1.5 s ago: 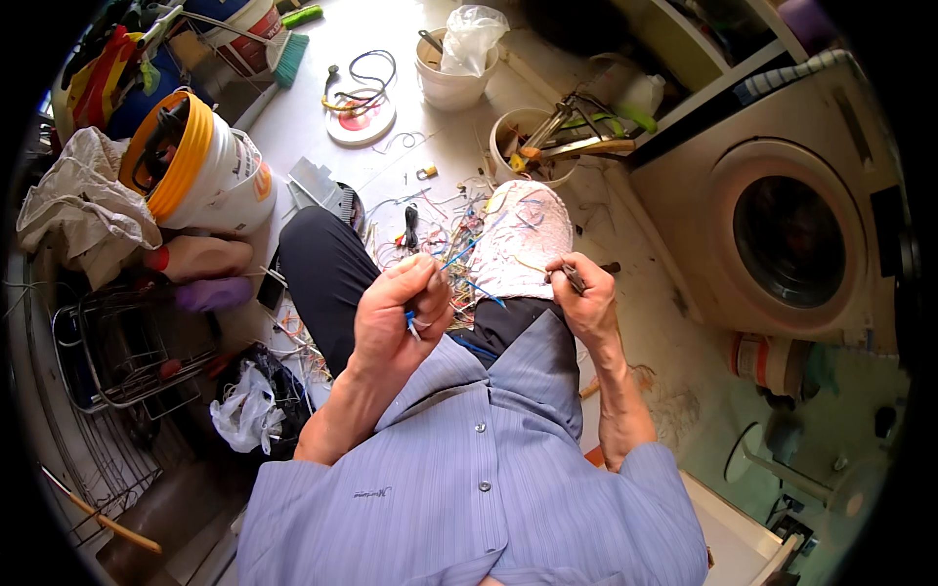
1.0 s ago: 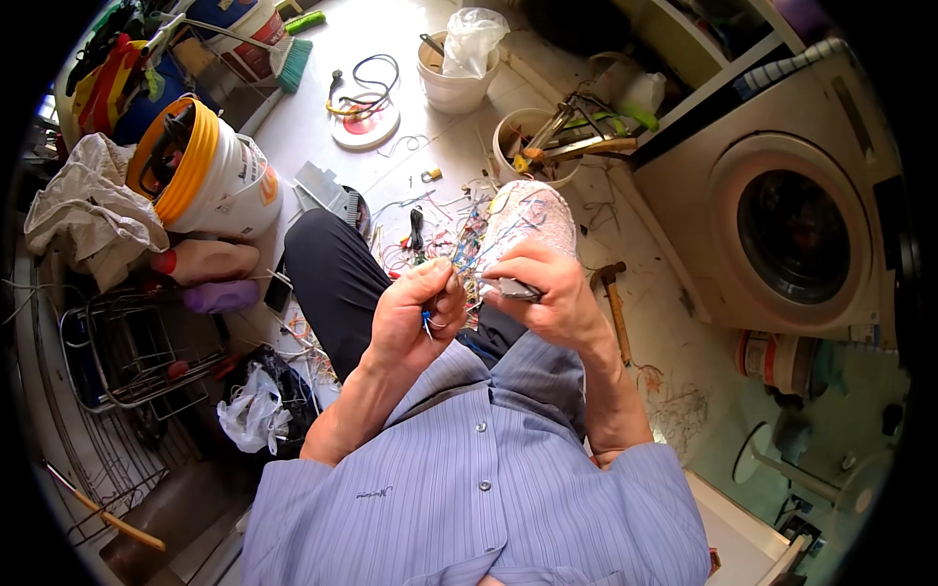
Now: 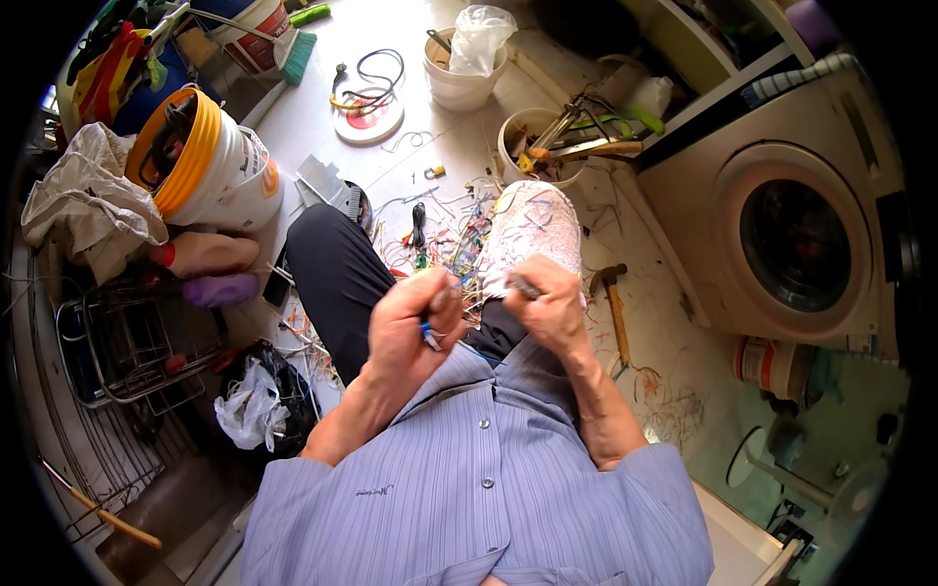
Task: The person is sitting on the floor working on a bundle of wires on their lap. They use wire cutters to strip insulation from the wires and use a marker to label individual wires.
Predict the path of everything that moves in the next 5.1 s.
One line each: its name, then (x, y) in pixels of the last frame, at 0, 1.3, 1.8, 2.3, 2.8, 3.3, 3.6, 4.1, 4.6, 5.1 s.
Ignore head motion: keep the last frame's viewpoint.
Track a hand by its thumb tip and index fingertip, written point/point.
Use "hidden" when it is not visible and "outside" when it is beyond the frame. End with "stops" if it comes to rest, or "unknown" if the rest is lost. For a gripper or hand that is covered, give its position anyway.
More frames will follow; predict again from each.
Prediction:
metal utility knife blade: (523, 287) (545, 335) (570, 323) (593, 311) (613, 300) (573, 281) (550, 280) (557, 265) (647, 241) (556, 258)
thin blue insulated wire: (429, 331) (479, 300) (511, 306) (541, 311) (558, 318) (526, 300) (508, 287) (513, 298) (498, 307) (471, 294)
left hand: (429, 263)/(426, 304) (475, 284)/(480, 293) (503, 281)/(490, 300) (534, 320)/(533, 333) (544, 343)/(541, 352) (514, 306)/(521, 299) (517, 300)/(522, 293) (506, 291)/(510, 308) (489, 289)/(494, 305) (461, 267)/(472, 282)
right hand: (521, 286)/(523, 284) (515, 336)/(510, 332) (688, 381)/(684, 388) (653, 381)/(652, 378) (593, 295)/(580, 299) (540, 285)/(537, 286) (520, 285)/(526, 289) (527, 269)/(530, 283) (628, 224)/(621, 227) (524, 255)/(520, 251)

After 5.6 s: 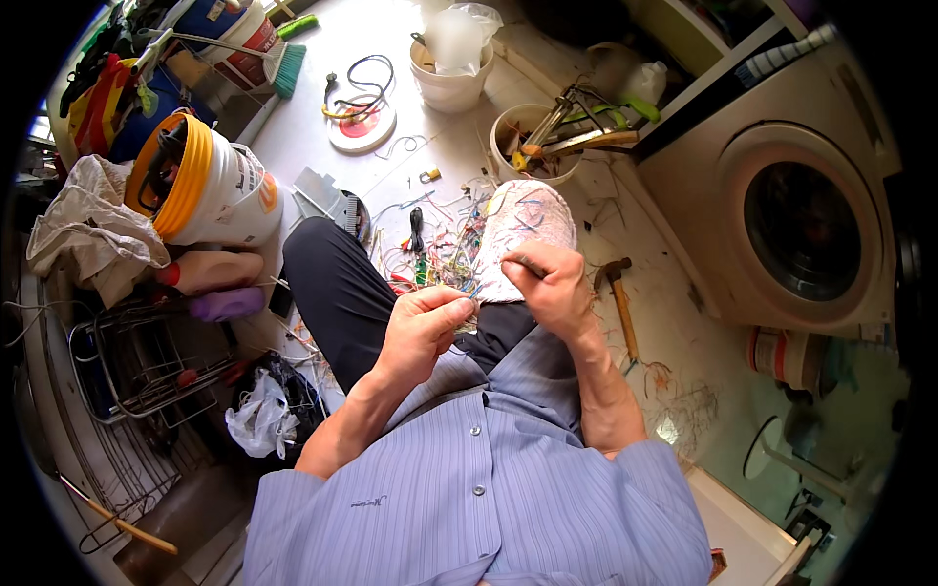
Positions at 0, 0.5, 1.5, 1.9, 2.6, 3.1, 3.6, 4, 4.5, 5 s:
metal utility knife blade: (531, 267) (570, 245) (581, 252) (551, 286) (508, 256) (510, 246) (493, 261) (490, 303) (532, 324) (556, 304)
thin blue insulated wire: (472, 297) (476, 303) (492, 308) (497, 309) (459, 275) (499, 317) (456, 277) (467, 299) (509, 315) (520, 311)
left hand: (469, 306)/(476, 309) (473, 301)/(478, 308) (488, 321)/(493, 327) (490, 321)/(492, 324) (452, 282)/(461, 285) (407, 265)/(424, 263) (423, 253)/(441, 256) (453, 279)/(462, 285) (486, 295)/(490, 305) (469, 264)/(477, 273)
right hand: (508, 266)/(508, 264) (554, 238)/(555, 229) (559, 247)/(547, 249) (537, 288)/(535, 282) (477, 268)/(475, 258) (478, 263)/(469, 265) (468, 280)/(464, 283) (487, 307)/(496, 295) (541, 320)/(542, 308) (544, 323)/(540, 318)

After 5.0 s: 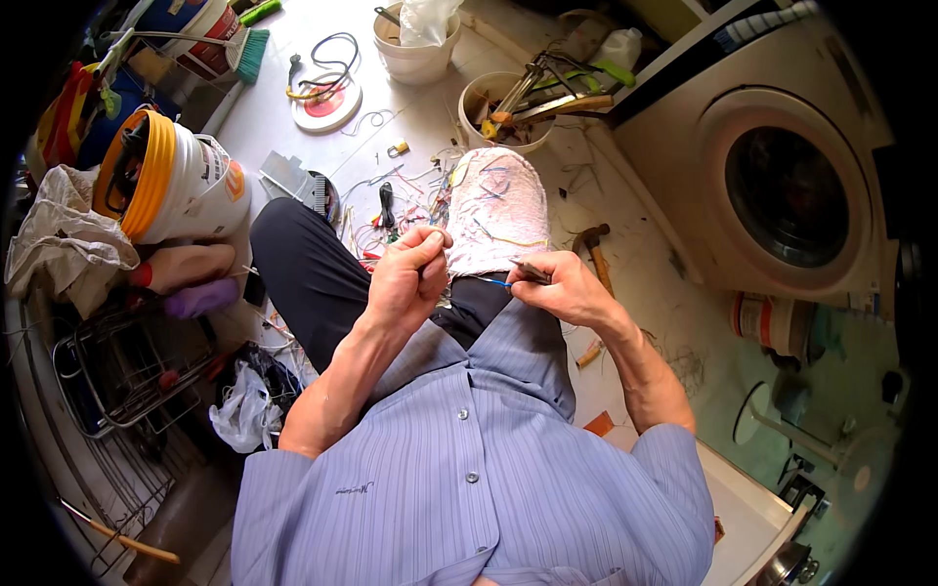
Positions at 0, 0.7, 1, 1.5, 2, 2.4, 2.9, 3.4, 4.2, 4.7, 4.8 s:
metal utility knife blade: (532, 272) (527, 289) (530, 297) (550, 289) (626, 252) (611, 244) (488, 290) (519, 288) (524, 311) (532, 316) (534, 316)
thin blue insulated wire: (494, 281) (498, 300) (500, 307) (512, 299) (490, 297) (487, 280) (460, 317) (488, 291) (487, 311) stops
left hand: (438, 235)/(447, 244) (488, 308)/(486, 322) (489, 318)/(487, 330) (489, 320)/(485, 332) (477, 318)/(475, 329) (475, 303)/(476, 315) (469, 285)/(471, 296) (486, 301)/(480, 316) (485, 331)/(476, 345) (485, 337)/(477, 350) (485, 341)/(479, 353)
right hand: (520, 292)/(516, 288) (524, 291)/(526, 274) (530, 301)/(531, 283) (551, 287)/(552, 274) (619, 248)/(622, 239) (586, 248)/(585, 243) (501, 282)/(481, 268) (520, 286)/(521, 274) (527, 314)/(519, 297) (537, 316)/(526, 301) (533, 318)/(527, 300)

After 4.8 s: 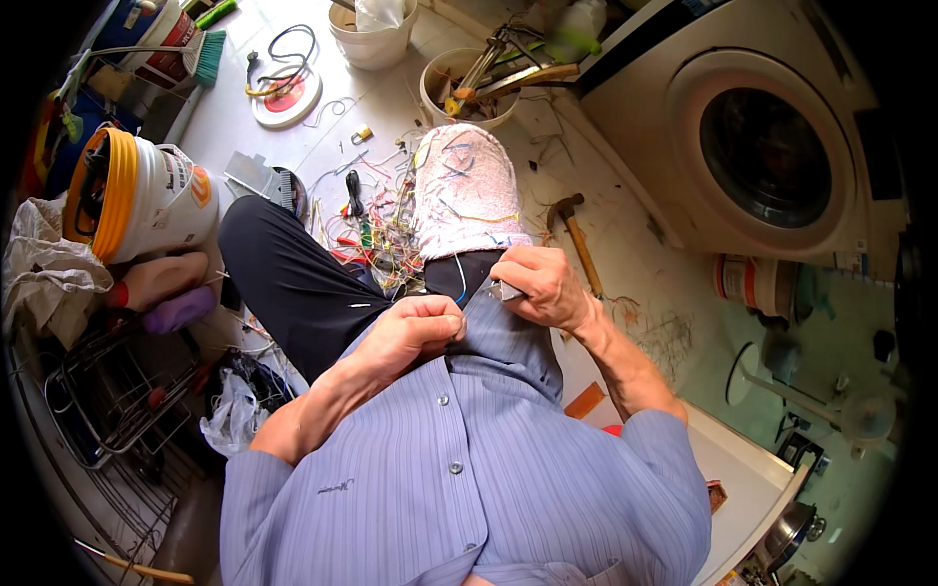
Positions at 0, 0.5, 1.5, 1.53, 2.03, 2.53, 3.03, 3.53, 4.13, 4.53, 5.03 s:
metal utility knife blade: (510, 292) (517, 285) (562, 261) (545, 272) (494, 305) (521, 278) (515, 254) (488, 268) (492, 276) (504, 269) (490, 288)
thin blue insulated wire: (466, 296) (464, 297) (487, 283) (487, 286) (461, 305) (491, 301) (478, 275) (456, 283) (466, 280) stops
left hand: (461, 323)/(457, 336) (452, 316)/(445, 330) (454, 328)/(449, 341) (454, 328)/(449, 341) (449, 327)/(444, 340) (441, 314)/(441, 328) (337, 227)/(347, 211) (445, 278)/(451, 276) (442, 297)/(444, 299) (442, 293)/(442, 297) (447, 291)/(450, 297)
right hand: (510, 294)/(501, 276) (519, 290)/(505, 278) (561, 258)/(542, 228) (546, 268)/(523, 240) (499, 313)/(484, 298) (507, 284)/(498, 276) (497, 254)/(496, 251) (470, 270)/(469, 267) (490, 289)/(490, 271) (503, 277)/(498, 258) (500, 283)/(473, 257)

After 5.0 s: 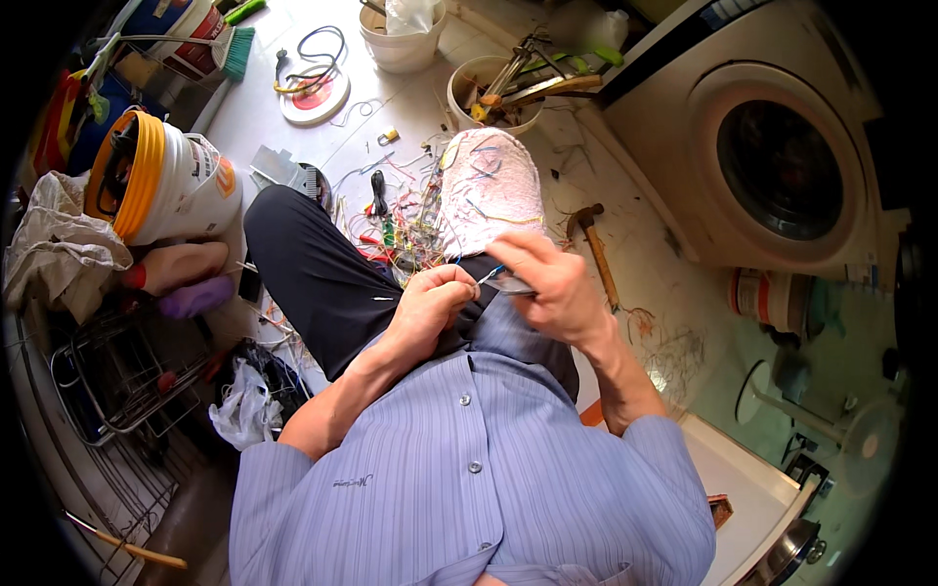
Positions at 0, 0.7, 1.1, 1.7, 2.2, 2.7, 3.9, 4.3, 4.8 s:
metal utility knife blade: (514, 286) (509, 283) (516, 275) (586, 247) (577, 242) (585, 225) (541, 241) (577, 234) (594, 225)
thin blue insulated wire: (490, 275) (486, 282) (486, 278) (451, 271) (500, 248) (513, 250) (493, 239) (523, 232) hidden
left hand: (472, 288)/(474, 293) (470, 291)/(471, 293) (468, 292)/(469, 292) (450, 296)/(452, 302) (461, 265)/(464, 272) (484, 252)/(490, 259) (474, 223)/(474, 230) (437, 216)/(436, 228) (463, 239)/(463, 248)
right hand: (524, 282)/(500, 254) (506, 291)/(505, 276) (520, 276)/(518, 265) (580, 247)/(582, 243) (549, 251)/(538, 245) (556, 226)/(545, 224) (513, 252)/(506, 252) (552, 238)/(543, 240) (583, 209)/(573, 211)

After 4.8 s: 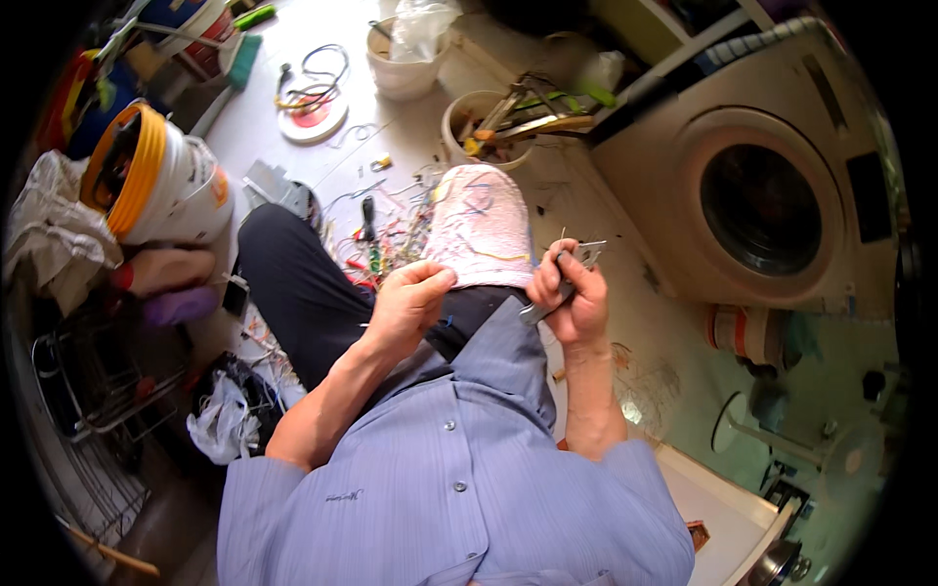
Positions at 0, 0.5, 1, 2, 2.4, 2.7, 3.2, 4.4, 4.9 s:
metal utility knife blade: (577, 265) (452, 233) (513, 231) (547, 281) (557, 297) (529, 268) (538, 239) (545, 267) (549, 254)
thin blue insulated wire: hidden hidden hidden hidden hidden (496, 295) (508, 262) (525, 232) (513, 297)
left hand: (452, 273)/(451, 281) (393, 261)/(400, 267) (443, 276)/(440, 238) (460, 270)/(464, 271) (507, 319)/(503, 313) (519, 335)/(520, 325) (487, 310)/(498, 269) (483, 282)/(487, 275) (496, 322)/(494, 315)
right hand: (568, 250)/(559, 251) (425, 244)/(421, 236) (477, 233)/(476, 244) (579, 399)/(575, 407) (537, 291)/(524, 298) (504, 278)/(500, 281) (518, 230)/(513, 237) (529, 259)/(523, 266) (521, 254)/(517, 257)

